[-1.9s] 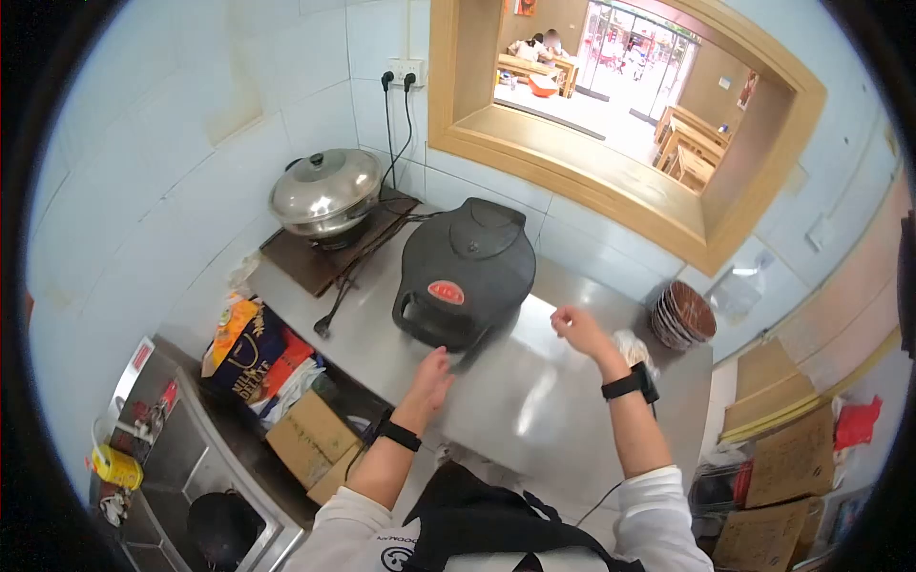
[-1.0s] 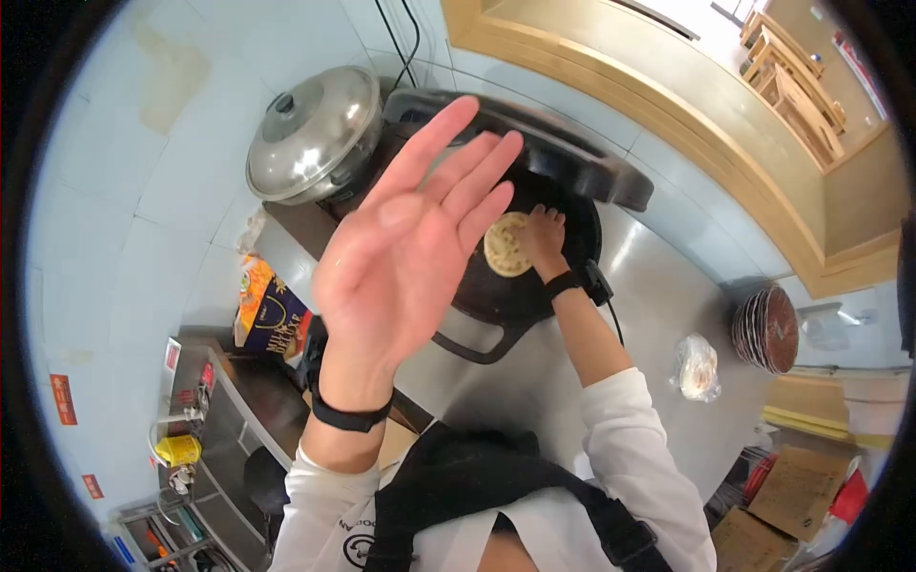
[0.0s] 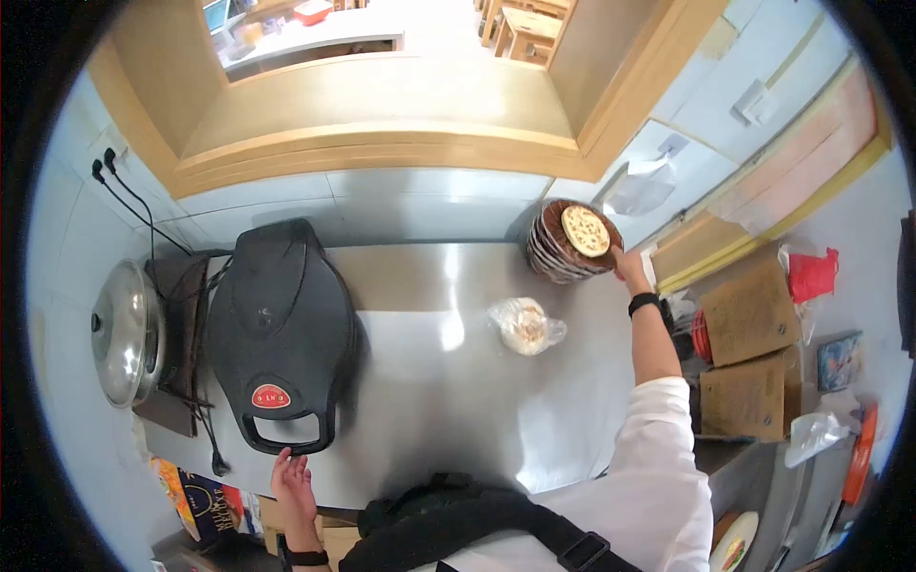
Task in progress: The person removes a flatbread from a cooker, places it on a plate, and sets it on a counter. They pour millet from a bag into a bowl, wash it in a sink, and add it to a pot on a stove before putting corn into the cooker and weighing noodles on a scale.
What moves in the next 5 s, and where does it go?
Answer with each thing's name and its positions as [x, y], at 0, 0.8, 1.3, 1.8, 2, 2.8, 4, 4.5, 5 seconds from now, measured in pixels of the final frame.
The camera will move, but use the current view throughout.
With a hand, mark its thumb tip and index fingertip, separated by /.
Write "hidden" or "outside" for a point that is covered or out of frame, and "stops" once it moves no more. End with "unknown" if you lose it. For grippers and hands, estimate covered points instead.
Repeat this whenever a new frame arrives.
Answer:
round toasted flatbread: [585, 230] [545, 186] [437, 67] [437, 67] [437, 67] hidden hidden hidden hidden
brown woven plate: [582, 236] [546, 196] [440, 75] [440, 75] [440, 75] hidden hidden hidden hidden
left hand: [283, 463]/[287, 449] [342, 470]/[345, 458] [285, 451]/[291, 441] [436, 491]/[445, 475] [563, 543]/[567, 536] outside outside outside outside
right hand: [614, 244]/[620, 262] [607, 212]/[599, 214] [484, 109]/[478, 113] [544, 516]/[549, 506] outside outside outside outside outside

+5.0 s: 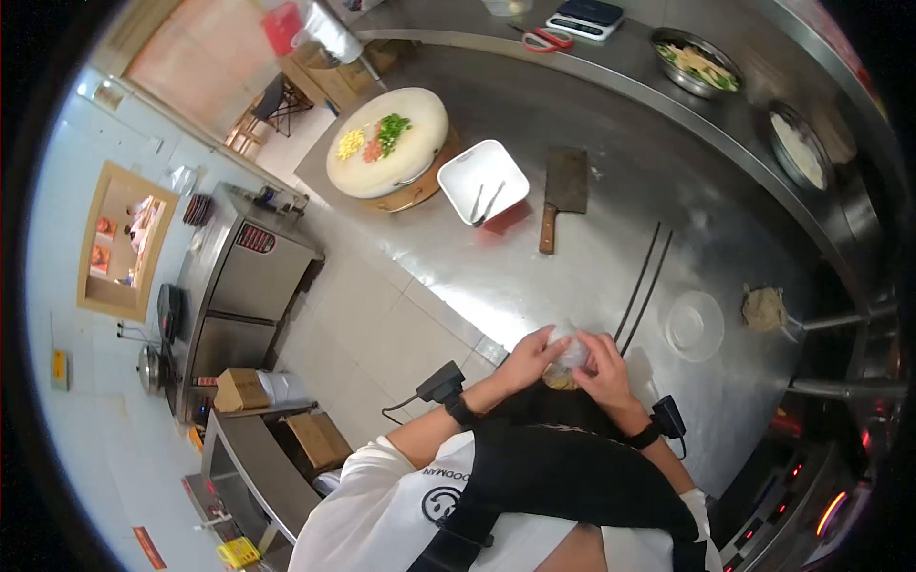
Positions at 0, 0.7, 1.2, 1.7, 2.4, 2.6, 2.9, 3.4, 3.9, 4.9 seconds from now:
clear plastic bag of millet: [564, 359] [586, 348] [573, 338] [579, 319] [566, 294] [619, 251] [638, 272] [738, 362] [714, 376] [723, 359]
left hand: [565, 344]/[566, 342] [547, 352]/[567, 339] [587, 323]/[593, 289] [577, 303]/[583, 283] [562, 254]/[555, 254] [553, 240]/[548, 208] [603, 246]/[614, 219] [671, 469]/[689, 459] [695, 461]/[690, 479] [725, 445]/[722, 465]
right hand: [578, 366]/[583, 339] [616, 332]/[607, 324] [591, 356]/[597, 332] [578, 343]/[589, 321] [606, 308]/[604, 295] [631, 292]/[623, 284] [688, 319]/[679, 312] [792, 370]/[781, 365] [749, 358]/[742, 367] [761, 349]/[757, 355]

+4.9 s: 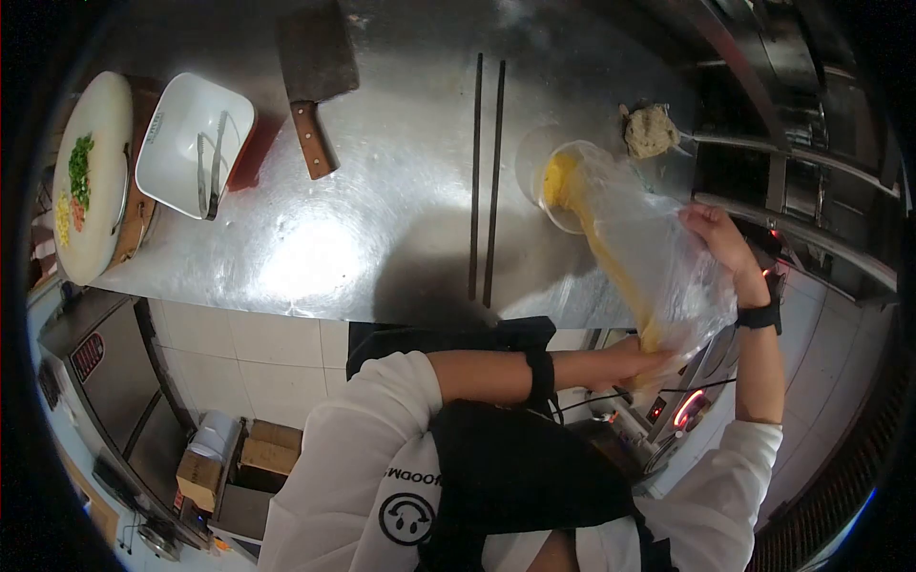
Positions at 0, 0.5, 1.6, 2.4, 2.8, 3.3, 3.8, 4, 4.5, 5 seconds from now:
clear plastic bag of millet: [651, 265] [613, 271] [624, 243] [640, 257] [640, 287] [664, 360] [608, 391] [613, 378] [586, 390] [383, 503]
left hand: [671, 353]/[669, 361] [594, 353]/[581, 321] [632, 296]/[636, 293] [656, 289]/[649, 289] [614, 357]/[615, 315] [599, 402]/[632, 357] [589, 414]/[595, 393] [560, 388]/[566, 368] [644, 378]/[644, 363] [377, 499]/[373, 502]
right hand: [685, 219]/[678, 221] [608, 202]/[612, 189] [615, 178]/[606, 182] [627, 197]/[625, 183] [672, 262]/[666, 237] [696, 393]/[698, 361] [641, 383]/[642, 368] [649, 390]/[662, 380] [541, 437]/[531, 421] [403, 514]/[369, 487]

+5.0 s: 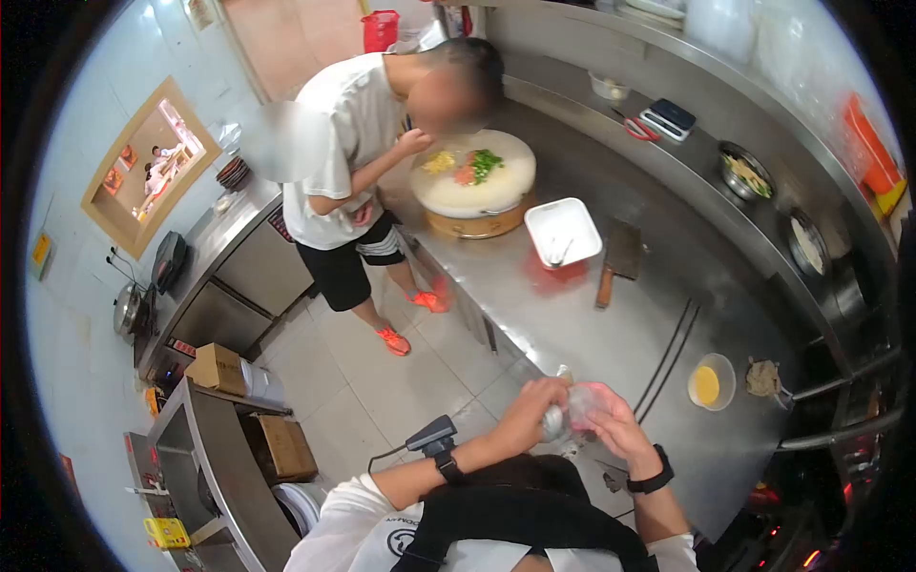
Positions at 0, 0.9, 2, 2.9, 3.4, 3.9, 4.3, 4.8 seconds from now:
clear plastic bag of millet: [567, 412] [411, 446] [409, 462] outside outside outside outside outside
left hand: [560, 412]/[565, 404] [397, 447]/[413, 439] [398, 463]/[392, 448] outside outside outside stops
right hand: [580, 420]/[575, 392] [426, 442]/[412, 428] [423, 488]/[413, 475] outside outside outside outside outside

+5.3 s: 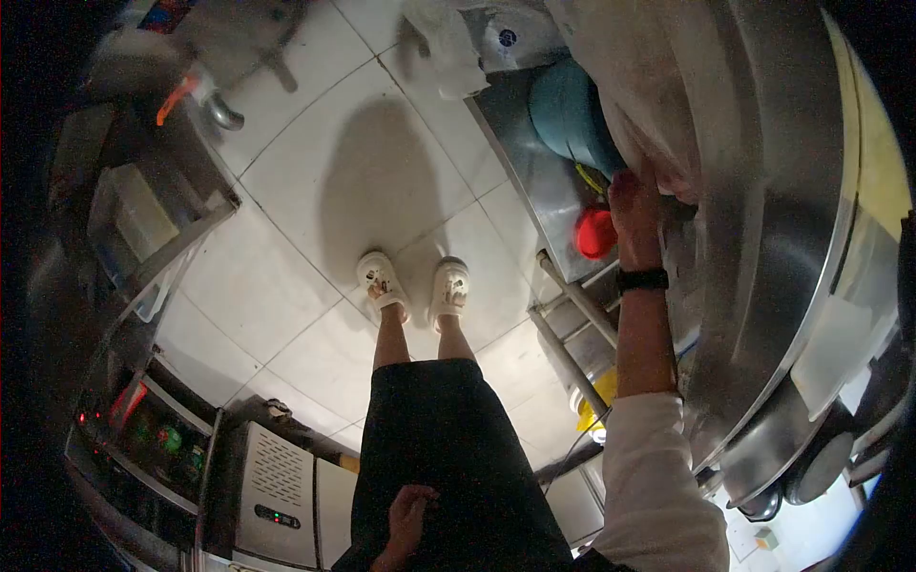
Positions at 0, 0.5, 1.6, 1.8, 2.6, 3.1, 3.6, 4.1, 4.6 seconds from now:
clear plastic bowl: hidden hidden outside outside outside outside outside outside [726, 564]
left hand: [423, 500]/[429, 494] [395, 512]/[400, 504] outside outside outside outside outside outside outside/[735, 553]
right hand: [612, 175]/[625, 160] [561, 224]/[542, 218] outside outside outside outside outside outside outside/[740, 571]

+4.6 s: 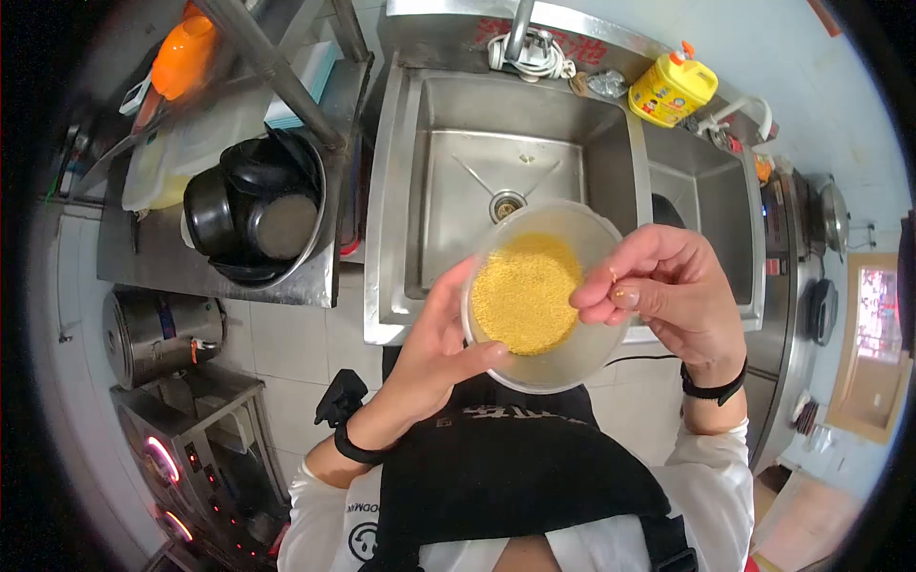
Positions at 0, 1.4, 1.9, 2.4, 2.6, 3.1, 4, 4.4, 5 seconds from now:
clear plastic bowl: [545, 296] [507, 108] [510, 108] [506, 106] [512, 108] [507, 108] [501, 109] [500, 105] [519, 134]
metal faucet handle: [542, 46] [542, 46] [542, 46] [542, 46] [542, 46] [542, 46] [542, 46] [548, 46] [540, 22]
left hand: [506, 347]/[482, 258] [490, 122]/[469, 116] [490, 124]/[476, 117] [486, 116]/[470, 109] [487, 121]/[476, 114] [484, 120]/[476, 111] [480, 123]/[476, 114] [478, 121]/[474, 112] [489, 154]/[483, 138]
right hand: [627, 273]/[603, 260] [497, 123]/[481, 117] [507, 116]/[488, 104] [519, 128]/[499, 126] [510, 116]/[486, 109] [514, 123]/[493, 118] [514, 97]/[507, 90] [542, 46]/[535, 32] [521, 153]/[504, 145]

